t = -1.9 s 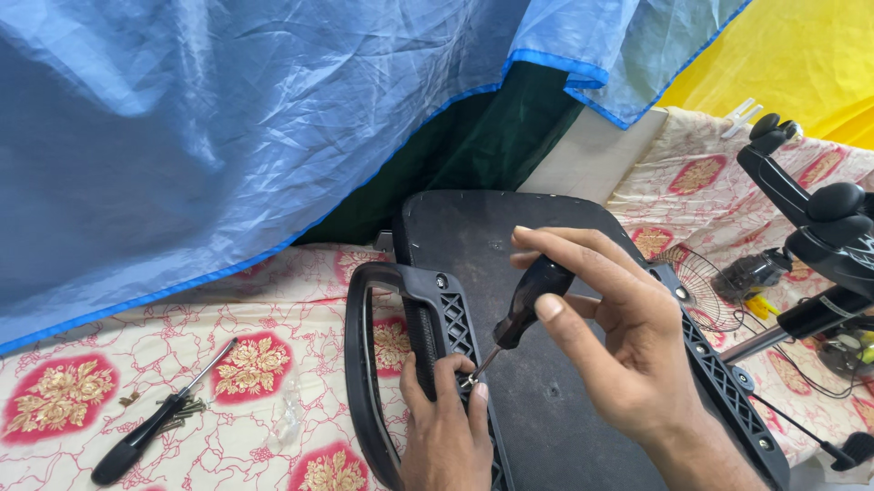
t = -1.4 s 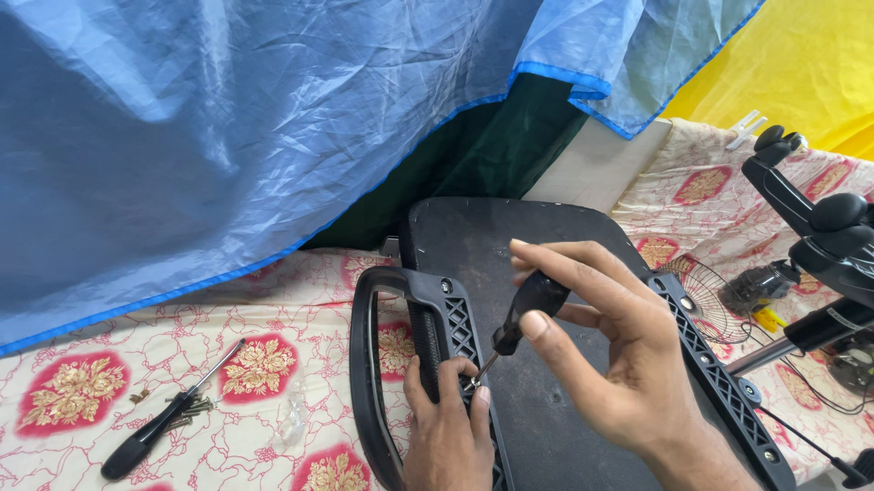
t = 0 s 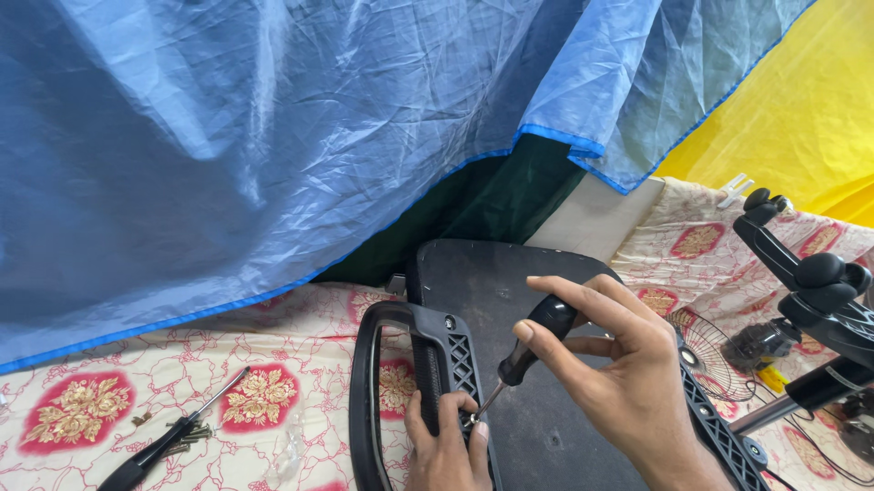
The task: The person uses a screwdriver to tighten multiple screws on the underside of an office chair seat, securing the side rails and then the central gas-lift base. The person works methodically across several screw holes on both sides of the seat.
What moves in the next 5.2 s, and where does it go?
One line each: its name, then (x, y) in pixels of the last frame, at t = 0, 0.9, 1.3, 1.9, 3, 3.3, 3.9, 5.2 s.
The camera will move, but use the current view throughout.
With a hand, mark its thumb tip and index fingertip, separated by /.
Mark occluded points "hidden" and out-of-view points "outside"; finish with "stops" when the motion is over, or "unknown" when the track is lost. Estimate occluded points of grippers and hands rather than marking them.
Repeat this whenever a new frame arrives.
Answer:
right hand: (525, 329)/(529, 277) (529, 343)/(531, 284) (526, 336)/(530, 277) (552, 338)/(534, 286) (528, 346)/(540, 289) (545, 353)/(546, 299) (519, 347)/(525, 294) (533, 348)/(537, 290)

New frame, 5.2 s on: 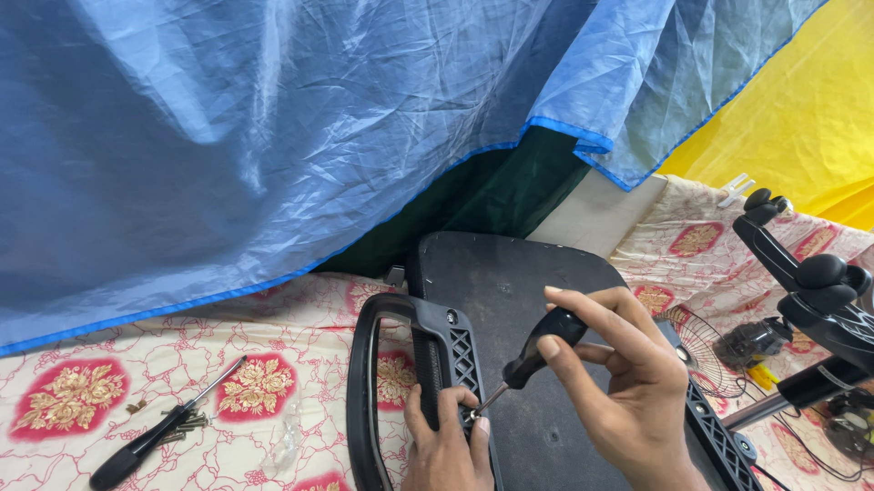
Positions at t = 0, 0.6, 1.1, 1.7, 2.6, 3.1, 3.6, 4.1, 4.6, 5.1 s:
left hand: (484, 425)/(466, 393) (484, 425)/(464, 392) (486, 424)/(468, 392) (487, 425)/(467, 393) (485, 422)/(466, 392) (484, 420)/(465, 391) (482, 422)/(463, 392) (481, 420)/(462, 392) (477, 420)/(454, 390) (480, 422)/(403, 401)
right hand: (543, 344)/(551, 286) (566, 342)/(561, 294) (555, 351)/(562, 308) (545, 348)/(559, 294) (560, 359)/(562, 297) (553, 358)/(551, 299) (546, 367)/(542, 303) (561, 360)/(564, 291) (539, 349)/(555, 288) (547, 345)/(566, 297)

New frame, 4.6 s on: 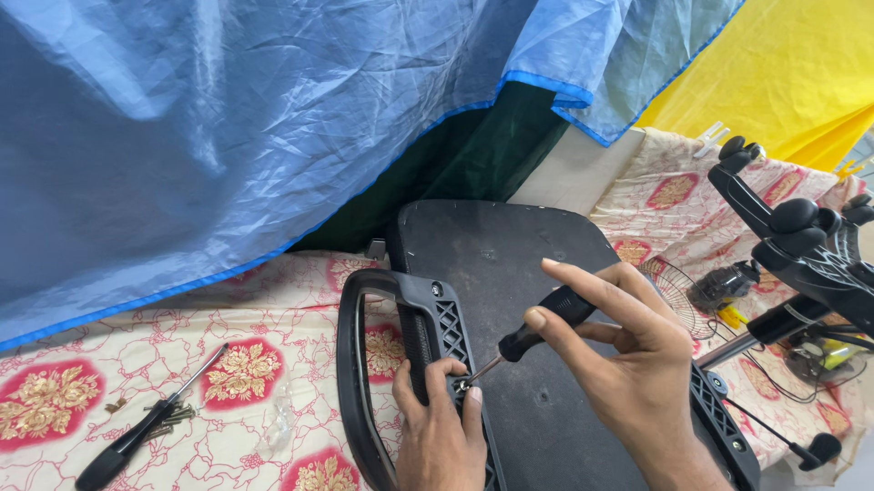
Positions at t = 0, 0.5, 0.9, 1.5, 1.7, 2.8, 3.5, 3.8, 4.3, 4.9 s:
small metal screw: (462, 386) (457, 382) (460, 372) (496, 382) (504, 386) (482, 382) (485, 388) (479, 386) stops
left hand: (475, 390)/(450, 362) (478, 391)/(400, 378) (477, 386)/(432, 408) (478, 373)/(427, 392) (486, 372)/(433, 392) (501, 387)/(419, 400) (498, 380)/(414, 399) stops
right hand: (534, 319)/(547, 257) (542, 316)/(558, 265) (535, 327)/(546, 257) (553, 326)/(549, 254) (535, 313)/(542, 260) (540, 317)/(545, 249) (539, 312)/(548, 260) (530, 294)/(561, 258) (543, 303)/(543, 259) (550, 278)/(544, 242)

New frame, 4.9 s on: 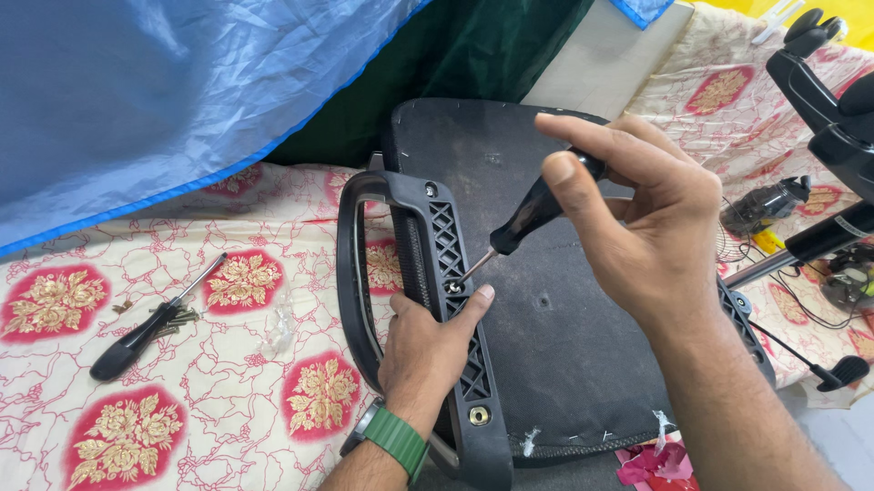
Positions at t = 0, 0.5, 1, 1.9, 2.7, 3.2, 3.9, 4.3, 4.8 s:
right hand: (550, 161)/(548, 117) (560, 173)/(558, 99) (552, 174)/(567, 82) (536, 173)/(538, 112) (572, 155)/(555, 112) (567, 188)/(544, 120) (519, 207)/(517, 131) (513, 191)/(512, 146) (513, 207)/(507, 150)

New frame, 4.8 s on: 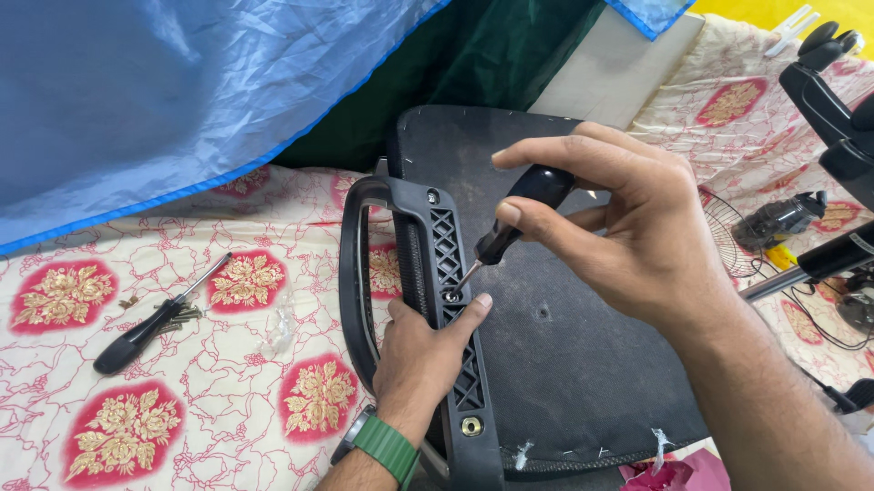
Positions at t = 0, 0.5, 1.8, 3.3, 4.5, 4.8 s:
black-handled screwdriver: (508, 229) (500, 228) (485, 229) (477, 224) (494, 244) (453, 241)
small metal screw: (452, 295) (444, 294) (425, 299) (400, 266) (402, 271) (369, 257)
left hand: (489, 305)/(401, 316) (481, 302)/(417, 328) (451, 311)/(445, 324) (455, 292)/(400, 270) (450, 289)/(402, 284) (446, 289)/(402, 285)
right hand: (506, 212)/(500, 155) (519, 222)/(498, 168) (515, 233)/(489, 205) (485, 246)/(489, 202) (497, 239)/(525, 236) (449, 272)/(435, 225)

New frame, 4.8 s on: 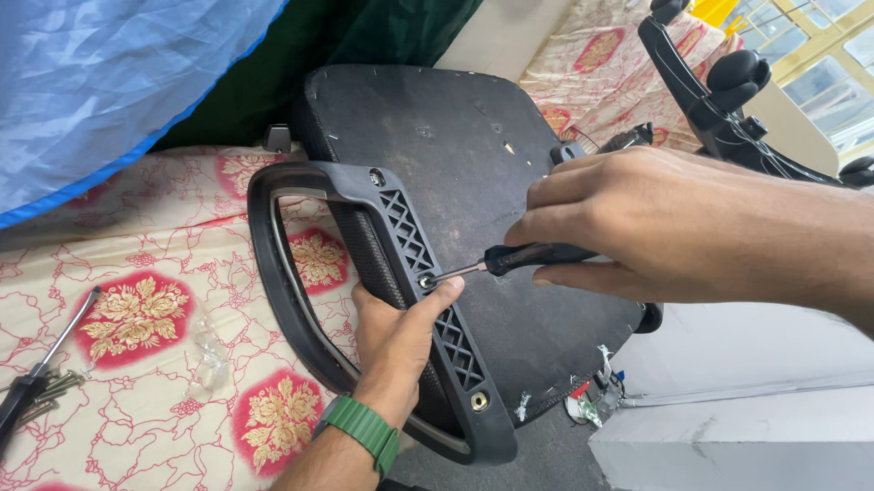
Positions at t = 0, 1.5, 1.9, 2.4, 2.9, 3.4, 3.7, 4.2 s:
black-handled screwdriver: (520, 256) (513, 246) (519, 235) (523, 248) (505, 239) (516, 230) (504, 242) (510, 235)
small metal screw: (427, 281) (448, 284) (456, 287) (452, 285) (449, 287) (444, 287) (444, 290) (449, 293)
left hand: (455, 282)/(390, 278) (474, 283)/(419, 273) (473, 286)/(418, 275) (468, 283)/(419, 276) (468, 281)/(415, 276) (466, 281)/(408, 276) (465, 287)/(437, 281) (466, 287)/(422, 283)
right hand: (525, 289)/(492, 240) (552, 242)/(522, 238) (524, 245)/(496, 225) (558, 254)/(513, 247) (528, 246)/(500, 233) (535, 246)/(509, 208) (543, 246)/(516, 230) (524, 243)/(502, 227)

